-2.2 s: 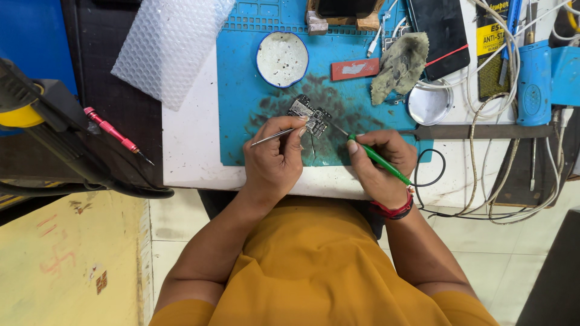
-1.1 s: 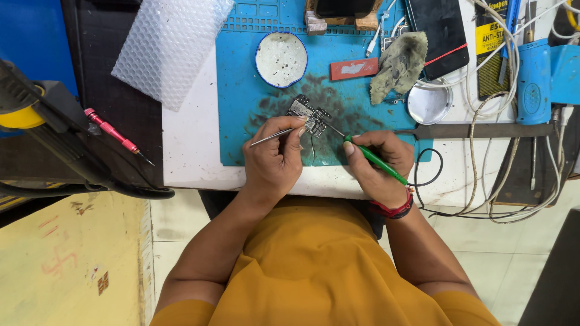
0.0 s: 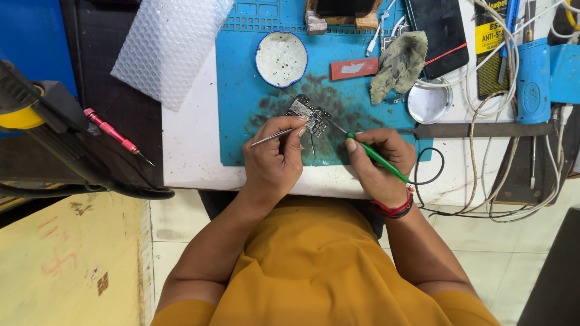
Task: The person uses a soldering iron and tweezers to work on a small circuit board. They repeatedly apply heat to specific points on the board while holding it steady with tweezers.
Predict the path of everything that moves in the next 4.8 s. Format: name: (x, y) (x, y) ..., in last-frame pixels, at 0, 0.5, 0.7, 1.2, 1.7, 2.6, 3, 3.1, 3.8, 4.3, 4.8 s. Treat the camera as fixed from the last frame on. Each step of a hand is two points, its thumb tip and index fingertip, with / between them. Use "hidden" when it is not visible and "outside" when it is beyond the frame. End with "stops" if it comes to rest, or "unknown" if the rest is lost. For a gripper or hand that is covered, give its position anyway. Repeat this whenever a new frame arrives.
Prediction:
green-handled soldering iron: (373, 155) (375, 156) (374, 157) (377, 154) (358, 160) (375, 148) (375, 151) stops
small circuit board: (309, 115) (309, 115) (309, 115) (309, 115) (316, 126) (317, 124) stops
left hand: (301, 126)/(300, 121) (301, 126)/(301, 120) (301, 126)/(300, 120) (302, 127)/(300, 122) (296, 141)/(298, 133) (297, 123)/(295, 119) stops
right hand: (353, 142)/(361, 138) (354, 141)/(361, 138) (353, 143)/(360, 140) (358, 141)/(364, 137) (346, 152)/(344, 138) (357, 137)/(362, 129) (354, 138)/(362, 133) (354, 138)/(361, 133) (353, 138)/(359, 133) stops

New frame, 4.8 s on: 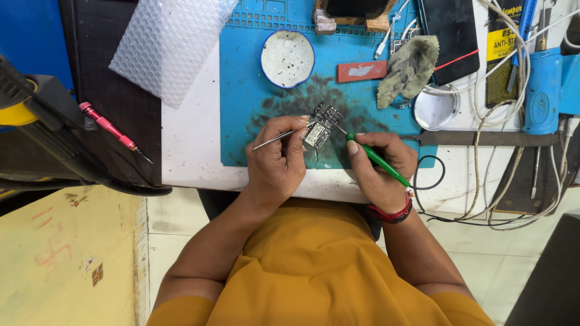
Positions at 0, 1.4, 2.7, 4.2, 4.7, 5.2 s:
green-handled soldering iron: (373, 157) (371, 156) (369, 154) (382, 147) (395, 148) (390, 162)
left hand: (302, 128)/(300, 123) (302, 128)/(301, 122) (302, 128)/(300, 122) (300, 132)/(297, 125) outside outside
right hand: (353, 144)/(360, 139) (351, 144)/(358, 137) (349, 143)/(356, 135) (366, 137)/(370, 122) (375, 141)/(384, 125) (366, 153)/(375, 140)

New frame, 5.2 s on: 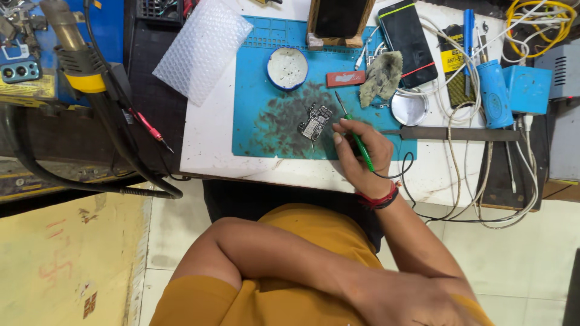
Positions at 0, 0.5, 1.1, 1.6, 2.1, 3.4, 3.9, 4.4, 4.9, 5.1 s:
green-handled soldering iron: (357, 139) (320, 127) (332, 136) (362, 151) (362, 161) stops
metal tweezers: hidden hidden hidden (253, 147) (276, 129) stops
small circuit board: (315, 122) (306, 133) (306, 125) (302, 115) stops
left hand: outside outside (267, 152)/(269, 130) (272, 139)/(270, 121) (298, 127)/(300, 122) stops
right hand: (338, 135)/(342, 120) (322, 141)/(308, 114) (314, 134)/(322, 121) (359, 149)/(356, 136) (348, 152)/(353, 148) (344, 152)/(350, 149) stops

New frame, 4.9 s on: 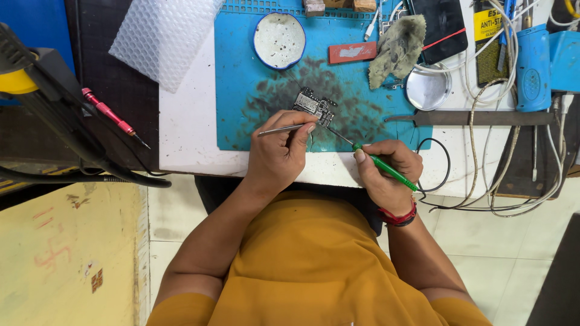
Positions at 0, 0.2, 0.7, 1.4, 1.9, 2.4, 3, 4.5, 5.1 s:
green-handled soldering iron: (380, 163) (380, 165) (381, 165) (379, 163) (382, 162) (360, 137) (348, 120) (372, 148) (371, 161)
metal tweezers: (286, 129) (287, 128) (287, 128) (286, 127) (287, 127) (237, 107) (229, 62) (272, 119) (279, 122)
left hand: (312, 124)/(312, 119) (312, 124)/(312, 119) (312, 124)/(312, 119) (312, 124)/(312, 119) (311, 124)/(311, 119) (274, 98)/(273, 86) (254, 53)/(252, 46) (301, 114)/(303, 112) (305, 119)/(305, 116)
right hand: (361, 151)/(369, 149) (360, 152)/(368, 151) (360, 152)/(369, 150) (359, 152)/(367, 149) (364, 150)/(370, 147) (341, 144)/(346, 123) (318, 130)/(332, 105) (361, 140)/(364, 129) (355, 149)/(361, 146)

